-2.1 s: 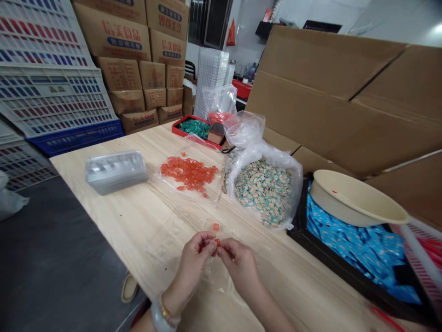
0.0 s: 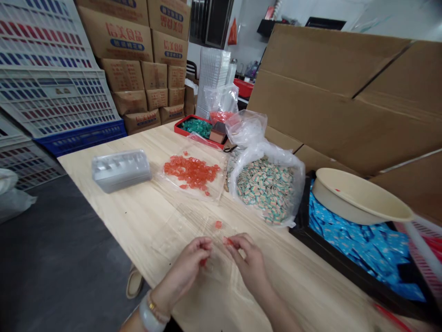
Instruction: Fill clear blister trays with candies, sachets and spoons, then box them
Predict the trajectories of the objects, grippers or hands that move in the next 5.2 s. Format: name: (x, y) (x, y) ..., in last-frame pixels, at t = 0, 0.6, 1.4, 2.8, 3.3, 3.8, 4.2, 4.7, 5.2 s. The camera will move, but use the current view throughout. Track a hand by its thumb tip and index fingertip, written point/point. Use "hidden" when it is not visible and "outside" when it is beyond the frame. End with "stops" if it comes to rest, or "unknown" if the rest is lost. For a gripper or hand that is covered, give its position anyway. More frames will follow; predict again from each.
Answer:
orange-red square candy: (227, 242) (218, 228) stops
orange-red square candy: (203, 262) (206, 247) (220, 256) (214, 237) stops
orange-red square candy: hidden hidden hidden (214, 190) (209, 216) (219, 233) (220, 242) (221, 242) (219, 246)
orange-red square candy: hidden hidden hidden (194, 184) (202, 225) (211, 244) (205, 241) (204, 243) hidden
left hand: (213, 255)/(215, 248) (211, 250)/(210, 239) (221, 253)/(219, 245) (198, 188)/(203, 185) (211, 211)/(209, 218) (219, 232)/(219, 230) (224, 242)/(217, 243) (223, 241)/(217, 244) (221, 246)/(216, 252)
right hand: (226, 246)/(223, 245) (223, 241)/(219, 234) (221, 261)/(218, 258) (212, 192)/(209, 191) (214, 218)/(209, 217) (220, 229)/(222, 235) (218, 237)/(223, 246) (220, 237)/(224, 245) (217, 248)/(222, 251)

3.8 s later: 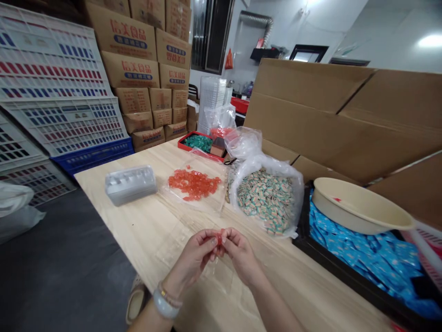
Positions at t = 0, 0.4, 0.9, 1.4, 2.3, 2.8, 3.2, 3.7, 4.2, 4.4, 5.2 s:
orange-red square candy: (220, 240) (221, 249) (222, 249) (220, 254) (216, 261) (217, 275) (214, 255) stops
orange-red square candy: (213, 251) (207, 249) (207, 251) hidden hidden hidden hidden (206, 264) (215, 265) (216, 270) (216, 286)
left hand: (220, 239)/(221, 238) (225, 249)/(219, 251) (224, 248)/(219, 252) (222, 253)/(218, 260) (211, 252)/(207, 260) (216, 267)/(214, 273) (204, 261)/(202, 253) (204, 257)/(212, 254) (219, 271)/(220, 262) (219, 272)/(222, 264) (214, 279)/(214, 293)
right hand: (221, 236)/(223, 243) (220, 245)/(224, 254) (222, 245)/(225, 253) (219, 256)/(224, 259) (232, 252)/(233, 261) (218, 279)/(210, 275) (216, 259)/(214, 259) (212, 274)/(204, 267) (221, 275)/(214, 276) (220, 274)/(219, 279) (218, 293)/(211, 287)

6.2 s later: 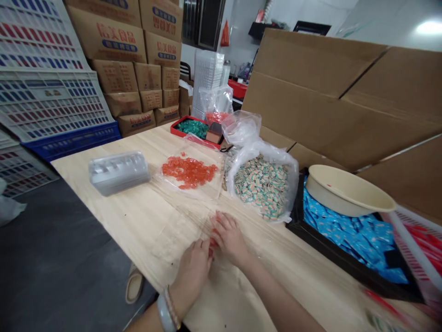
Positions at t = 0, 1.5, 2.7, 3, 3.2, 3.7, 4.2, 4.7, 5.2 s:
orange-red square candy: hidden (212, 191) (228, 242) (235, 245) (238, 254) (269, 241) stops
orange-red square candy: hidden (201, 194) hidden hidden hidden (252, 247) (252, 252) (258, 268) (258, 274)
left hand: (210, 259)/(214, 251) (210, 194)/(212, 194) (231, 244)/(221, 242) (237, 244)/(229, 243) (241, 249)/(234, 247) (260, 254)/(258, 247) (260, 259)/(258, 255) (260, 273)/(267, 271) (260, 275)/(263, 278)
right hand: (218, 236)/(213, 223) (212, 193)/(213, 191) (229, 246)/(232, 244) (237, 243)/(238, 247) (241, 253)/(239, 253) (267, 240)/(262, 242) (272, 247)/(266, 246) (262, 270)/(259, 278) (261, 275)/(258, 281)

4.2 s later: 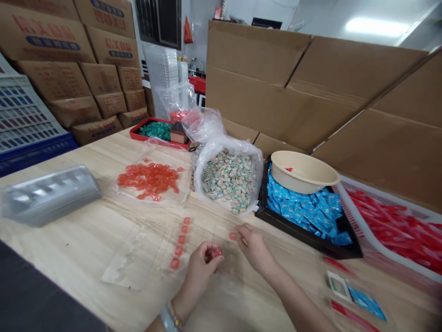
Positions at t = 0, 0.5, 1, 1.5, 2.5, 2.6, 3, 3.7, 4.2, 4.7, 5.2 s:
orange-red square candy: (215, 252) (218, 269) (218, 275) (238, 247) hidden hidden hidden (228, 261) stops
orange-red square candy: hidden hidden hidden hidden (173, 188) (176, 190) (174, 207) (187, 246) (187, 255) (182, 250) (183, 253)
small handful of orange-red candies: hidden hidden hidden hidden hidden (157, 192) (161, 207) (174, 250) hidden hidden hidden
left hand: (222, 257)/(221, 253) (219, 273)/(226, 269) (218, 275)/(222, 278) (228, 266)/(230, 258) (162, 194)/(164, 191) (161, 194)/(162, 191) (167, 209)/(169, 203) (188, 246)/(189, 249) (188, 257)/(185, 262) (181, 252)/(184, 256) (186, 251)/(186, 262)
right hand: (234, 241)/(229, 242) (222, 268)/(219, 278) (220, 275)/(218, 282) (237, 251)/(234, 248) (174, 190)/(173, 189) (175, 192)/(174, 191) (172, 211)/(175, 207) (185, 256)/(192, 248) (183, 261)/(193, 259) (186, 253)/(190, 255) (186, 252)/(188, 261)

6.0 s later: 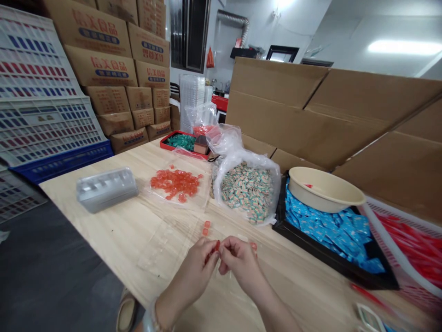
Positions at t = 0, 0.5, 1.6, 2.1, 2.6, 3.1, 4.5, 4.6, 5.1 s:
orange-red square candy: (218, 245) (220, 246) (217, 259) (215, 266) (219, 273) (224, 278) (227, 292) (227, 293) (229, 294)
small handful of orange-red candies: hidden (207, 252) hidden (201, 268) (205, 279) (206, 284) (210, 295) (208, 292) hidden
left hand: (221, 251)/(226, 256) (221, 253)/(222, 250) (211, 276)/(227, 277) (212, 267)/(214, 267) (210, 276)/(217, 276) (217, 281)/(223, 283) (225, 293)/(228, 271) (224, 293)/(228, 275) (224, 293)/(227, 301)
right hand: (218, 246)/(220, 253) (220, 246)/(223, 253) (219, 262)/(220, 264) (217, 263)/(220, 267) (219, 276)/(220, 278) (227, 276)/(227, 279) (228, 291)/(231, 297) (226, 291)/(231, 295) (230, 293)/(231, 296)

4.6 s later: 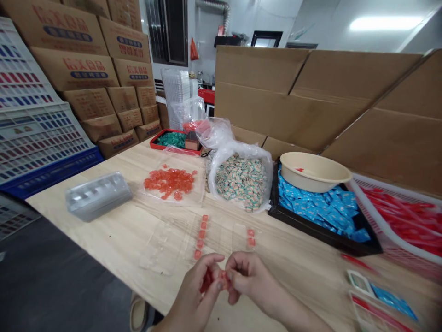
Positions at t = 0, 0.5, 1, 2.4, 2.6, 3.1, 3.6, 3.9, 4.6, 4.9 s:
small handful of orange-red candies: (207, 281) hidden hidden hidden hidden (179, 189) hidden hidden hidden hidden
orange-red square candy: hidden hidden hidden (189, 168) (190, 168) (187, 177) (207, 228) (225, 251) (238, 273) (253, 273)
left hand: (222, 279)/(225, 263) (222, 280)/(225, 287) (220, 286)/(221, 294) (156, 164)/(159, 162) (165, 164)/(166, 161) (180, 180)/(186, 182) (209, 228)/(210, 225) (225, 248)/(225, 243) (239, 278)/(240, 282) (252, 280)/(255, 286)

